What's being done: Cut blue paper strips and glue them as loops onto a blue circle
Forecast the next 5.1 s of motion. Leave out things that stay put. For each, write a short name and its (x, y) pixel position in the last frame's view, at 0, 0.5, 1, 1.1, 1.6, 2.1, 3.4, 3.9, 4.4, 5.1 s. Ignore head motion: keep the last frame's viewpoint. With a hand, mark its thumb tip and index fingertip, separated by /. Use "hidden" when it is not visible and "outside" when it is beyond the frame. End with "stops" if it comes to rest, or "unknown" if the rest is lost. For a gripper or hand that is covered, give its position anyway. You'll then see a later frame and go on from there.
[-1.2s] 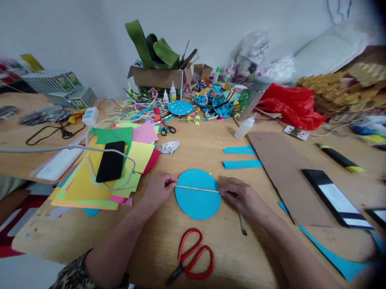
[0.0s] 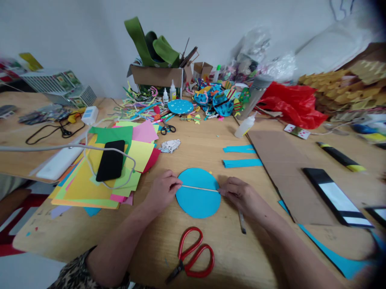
thin wooden skewer: (206, 189) (206, 190) (206, 190) (206, 190) (204, 189) (202, 188) (201, 188) (212, 187) (214, 185) (203, 191)
left hand: (179, 184)/(183, 185) (179, 185)/(186, 189) (178, 186)/(185, 189) (178, 185)/(185, 189) (179, 186)/(185, 188) (178, 186)/(185, 189) (181, 174)/(184, 169) (197, 174)/(200, 167) (177, 186)/(179, 183) (177, 192)/(179, 184)
right hand: (223, 190)/(219, 197) (223, 190)/(219, 195) (234, 178)/(228, 178) (230, 181)/(225, 182) (205, 189)/(202, 190) (203, 188)/(200, 191) (202, 187)/(199, 191) (212, 187)/(208, 189) (216, 184)/(216, 190) (205, 190)/(204, 195)

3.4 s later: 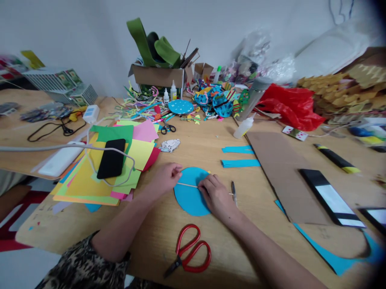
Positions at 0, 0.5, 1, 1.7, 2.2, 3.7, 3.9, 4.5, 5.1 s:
thin wooden skewer: (200, 187) (211, 187) (212, 184) (202, 190) stops
left hand: (181, 174)/(183, 168) (196, 174)/(199, 167) (176, 186)/(178, 182) (176, 191)/(179, 183) (176, 191)/(180, 180) (185, 210)/(182, 181) (183, 208)/(177, 188) (191, 218)/(188, 202) (180, 191)/(176, 174)
right hand: (201, 186)/(198, 190) (210, 186)/(207, 189) (215, 184)/(214, 190) (203, 189)/(203, 194) (203, 189)/(202, 194) (203, 189)/(202, 193) (203, 189)/(202, 193) (203, 189)/(203, 193) (206, 189)/(204, 193)

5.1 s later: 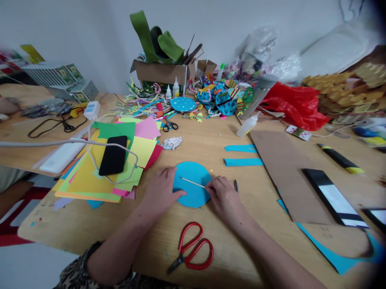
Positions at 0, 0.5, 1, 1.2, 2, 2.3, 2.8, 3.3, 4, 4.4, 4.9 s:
blue paper circle: (193, 185) (195, 186) (194, 184) (193, 188) (189, 187) (184, 180) (189, 183) (189, 184) (192, 184) (197, 184) (198, 184)
thin wooden skewer: (206, 188) (222, 171) (225, 158) stops
short blue paper strip: (240, 149) (240, 149) (240, 149) (240, 149) (240, 149) (240, 149) (240, 149) (233, 148) (230, 143) (223, 143) (224, 144)
left hand: (182, 189)/(178, 171) (189, 196)/(185, 172) (193, 204)/(199, 204) (181, 191)/(188, 192) (176, 202)/(188, 191) (167, 188)/(182, 184) (182, 195)/(192, 186) (182, 195)/(192, 186) (186, 195)/(193, 186) (191, 195)/(199, 185) (181, 189)/(195, 180)
right hand: (209, 186)/(207, 191) (225, 172)/(222, 175) (210, 165)/(204, 164) (205, 173)/(203, 171) (200, 184)/(202, 171) (197, 191)/(195, 183) (243, 167)/(236, 161) (241, 149)/(234, 148) (238, 144)/(234, 142) (229, 140)/(224, 139) (228, 147)/(223, 144)

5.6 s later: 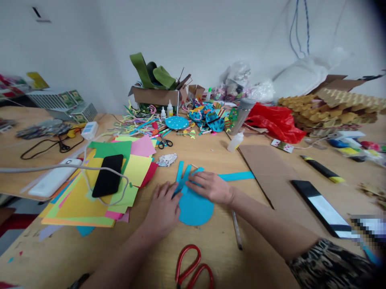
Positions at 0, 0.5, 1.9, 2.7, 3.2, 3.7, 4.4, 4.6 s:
thin wooden skewer: (214, 176) (214, 176) (214, 176) (214, 176) (207, 170) (207, 169) (196, 176) (197, 178)
long blue paper strip: (235, 177) (235, 177) (238, 175) (196, 160) (184, 179) stops
left hand: (176, 204)/(184, 192) (181, 204)/(189, 191) (188, 208)/(192, 193) (189, 208)/(192, 193) (190, 208)/(192, 193) (189, 209)/(192, 193) (190, 212)/(192, 193) (192, 212)/(193, 192)
right hand: (194, 188)/(186, 184) (194, 196)/(191, 189) (223, 177)/(222, 176) (203, 185)/(194, 179) (214, 175)/(212, 176) (212, 171)/(208, 170) (191, 185)/(195, 184) (193, 185)/(195, 186)

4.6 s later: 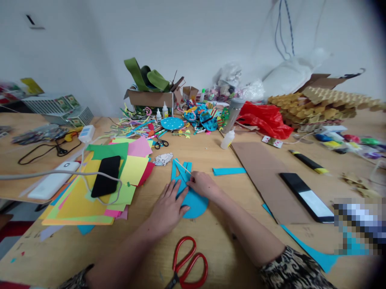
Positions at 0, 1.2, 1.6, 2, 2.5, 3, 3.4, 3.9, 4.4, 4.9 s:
thin wooden skewer: (192, 174) (204, 173) (204, 179) (202, 173) (199, 178) (201, 175) (203, 175) (204, 171) (194, 181) (195, 182)
long blue paper strip: (183, 176) (197, 166) stops
left hand: (188, 207)/(189, 189) (181, 192)/(189, 187) (183, 199)/(193, 192) (184, 196)/(191, 186) (181, 192)/(187, 186) (184, 193)/(188, 186) (186, 193)/(189, 184) (175, 185)/(182, 177) (178, 187)/(181, 182) (178, 187)/(183, 181)
right hand: (189, 182)/(191, 183) (197, 181)/(198, 176) (198, 189)/(196, 181) (195, 178)/(197, 176) (192, 182)/(190, 175) (194, 181)/(193, 171) (198, 186)/(196, 173) (196, 178)/(196, 170) (191, 183)/(185, 179) (192, 186)/(185, 180)

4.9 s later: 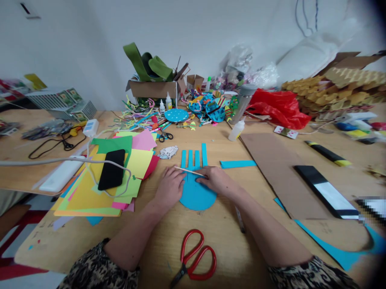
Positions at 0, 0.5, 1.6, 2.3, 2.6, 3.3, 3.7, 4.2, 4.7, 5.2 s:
thin wooden skewer: (201, 175) (204, 173) (210, 167) (207, 172) (207, 171) (212, 168) (212, 167) (212, 167) (207, 176) (203, 181)
left hand: (183, 180)/(189, 174) (184, 180)/(188, 175) (185, 181)/(188, 176) (185, 181)/(188, 175) (183, 179)/(188, 174) (201, 208)/(208, 207) (201, 209)/(206, 210) stops
right hand: (198, 180)/(191, 174) (197, 178)/(192, 170) (203, 176)/(200, 164) (199, 180)/(197, 167) (200, 177)/(197, 166) (208, 180)/(203, 162) (209, 181)/(203, 162) (207, 174)/(202, 165) (209, 180)/(197, 180) (203, 183)/(191, 182)

